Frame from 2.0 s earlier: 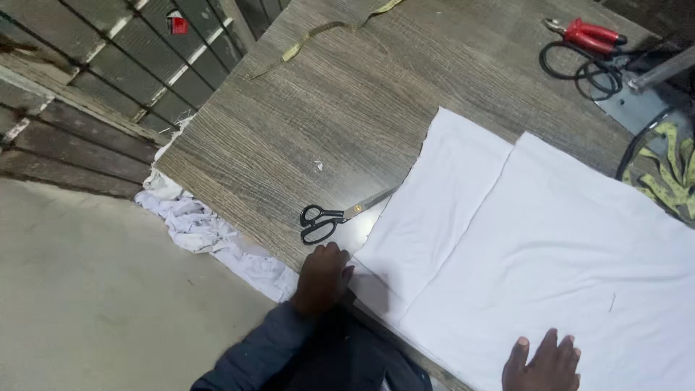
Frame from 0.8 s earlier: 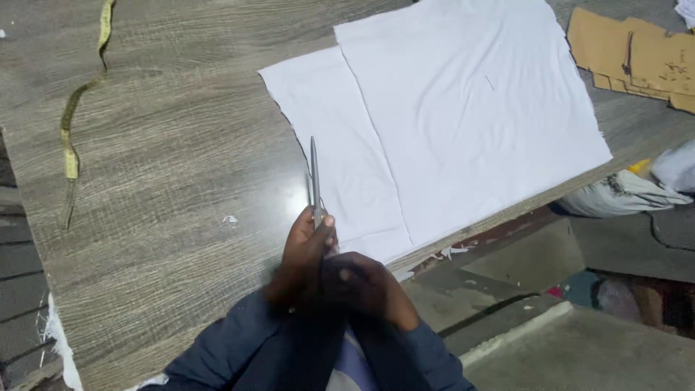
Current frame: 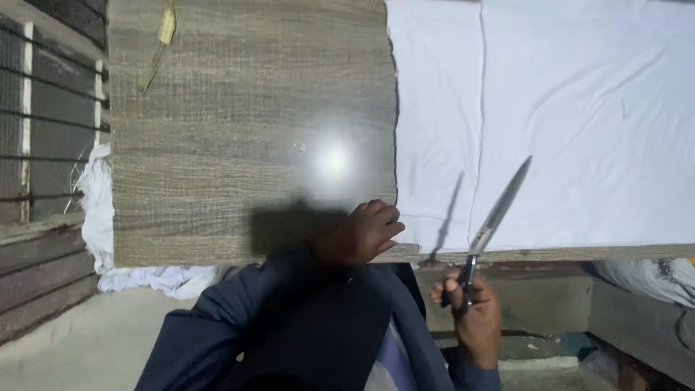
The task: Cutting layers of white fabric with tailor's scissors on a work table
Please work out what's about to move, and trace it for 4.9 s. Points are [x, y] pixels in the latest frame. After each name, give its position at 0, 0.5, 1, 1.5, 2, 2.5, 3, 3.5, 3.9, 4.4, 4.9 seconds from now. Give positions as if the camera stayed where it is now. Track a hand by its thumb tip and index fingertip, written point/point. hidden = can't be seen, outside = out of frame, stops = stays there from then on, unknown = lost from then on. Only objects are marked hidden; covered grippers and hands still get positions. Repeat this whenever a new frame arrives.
black-handled tailor's scissors: [479, 243] [443, 253] [449, 322] [422, 282] [427, 275] [428, 251] [427, 231] [424, 205] [416, 196] [419, 174] [425, 149]
left hand: [394, 244]/[396, 232] [403, 235]/[388, 240] [393, 224]/[387, 229] [390, 237]/[391, 234] [393, 238]/[397, 234] [387, 244]/[397, 243] [395, 238]/[395, 241] [391, 235]/[384, 236] [395, 213]/[383, 216] [398, 155]/[398, 110] [400, 156]/[401, 114]
right hand: [448, 279]/[447, 278] [436, 297]/[427, 294] [445, 357]/[449, 369] [424, 315]/[415, 325] [420, 304]/[422, 322] [425, 281]/[428, 300] [427, 255]/[421, 268] [426, 228]/[418, 240] [414, 224]/[409, 237] [418, 197]/[414, 217] [424, 166]/[418, 193]

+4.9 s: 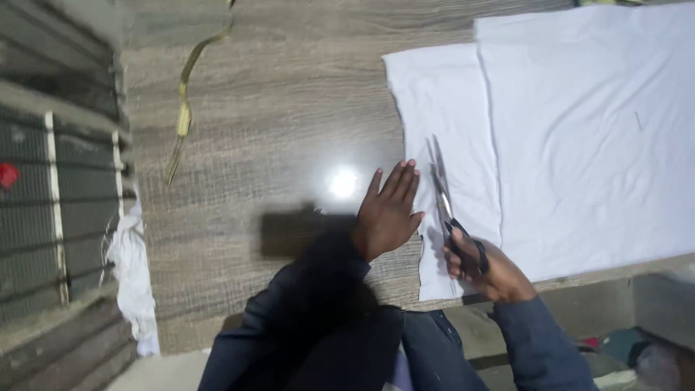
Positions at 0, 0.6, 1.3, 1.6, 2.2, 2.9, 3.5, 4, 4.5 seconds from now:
black-handled tailor's scissors: [448, 209] [449, 173] [431, 150] [427, 142] [413, 112] [489, 203] [497, 305] [592, 312] [527, 297]
narrow white fabric strip: hidden hidden hidden hidden [406, 163] [383, 199] [73, 270] hidden hidden
left hand: [424, 215]/[417, 174] [431, 219]/[425, 175] [419, 158]/[410, 121] [415, 159]/[407, 121] [419, 167]/[403, 126] [342, 176]/[335, 157] [48, 342]/[9, 353] [515, 285]/[526, 241] [476, 320]/[497, 310]
right hand: [450, 227]/[448, 252] [445, 186]/[446, 209] [429, 166]/[434, 191] [427, 156]/[427, 184] [410, 123]/[420, 149] [477, 237]/[493, 256] [526, 343]/[521, 324] [558, 352]/[560, 344] [511, 330]/[508, 330]

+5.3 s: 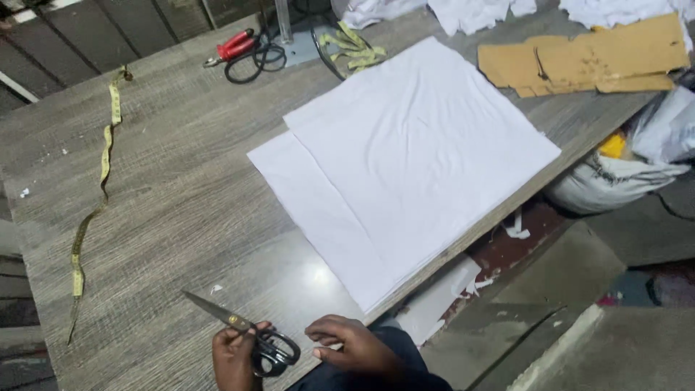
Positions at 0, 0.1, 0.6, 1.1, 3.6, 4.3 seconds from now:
left hand: [252, 331]/[236, 335] [248, 328]/[236, 331] [252, 326]/[243, 334] [267, 313]/[234, 328] unknown
right hand: [314, 353]/[305, 334] [329, 342]/[322, 326] [419, 287]/[409, 283] [494, 224]/[482, 223] outside outside

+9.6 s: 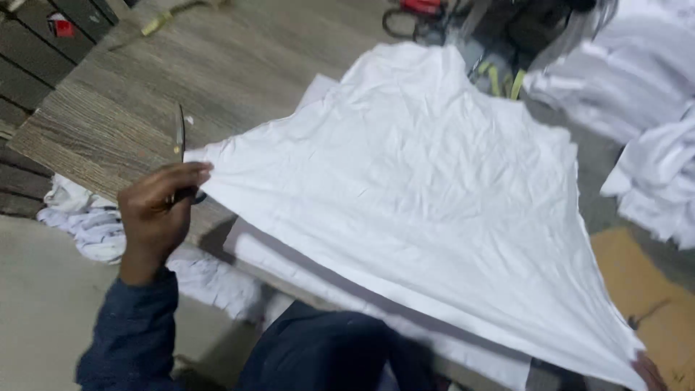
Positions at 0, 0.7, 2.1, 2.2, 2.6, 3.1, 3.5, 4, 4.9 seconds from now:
wrinkled white fabric piece: [424, 195] [407, 229] [416, 234] [422, 235] [409, 233] [416, 213] [411, 186] [415, 171] [407, 206]
left hand: [192, 177]/[206, 172] [226, 248]/[233, 240] [232, 238]/[234, 232] [237, 224]/[238, 220] [289, 187]/[289, 168] [347, 108]/[334, 104] [344, 94]/[333, 99] [364, 126]/[355, 99] [364, 215]/[353, 180]

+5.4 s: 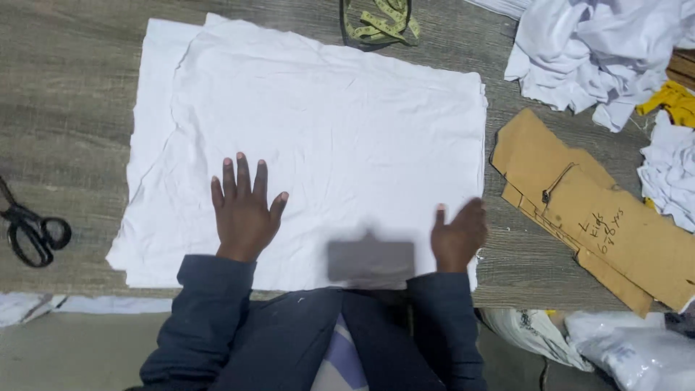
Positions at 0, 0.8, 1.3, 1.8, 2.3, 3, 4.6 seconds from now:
wrinkled white fabric piece: [320, 163] [320, 163] [320, 197] [324, 193] [337, 185] [339, 167] [337, 175]
left hand: [287, 194]/[263, 165] [157, 243]/[114, 235] [100, 266]/[99, 272] [111, 273]/[103, 280] [118, 275]/[110, 281] [181, 105]/[167, 102] [246, 188]/[213, 158]
right hand: [437, 209]/[468, 199] [448, 245]/[480, 239] [473, 279]/[475, 285] [466, 277]/[472, 282] [473, 280]/[475, 279] [448, 153]/[465, 161] [392, 183]/[420, 161]

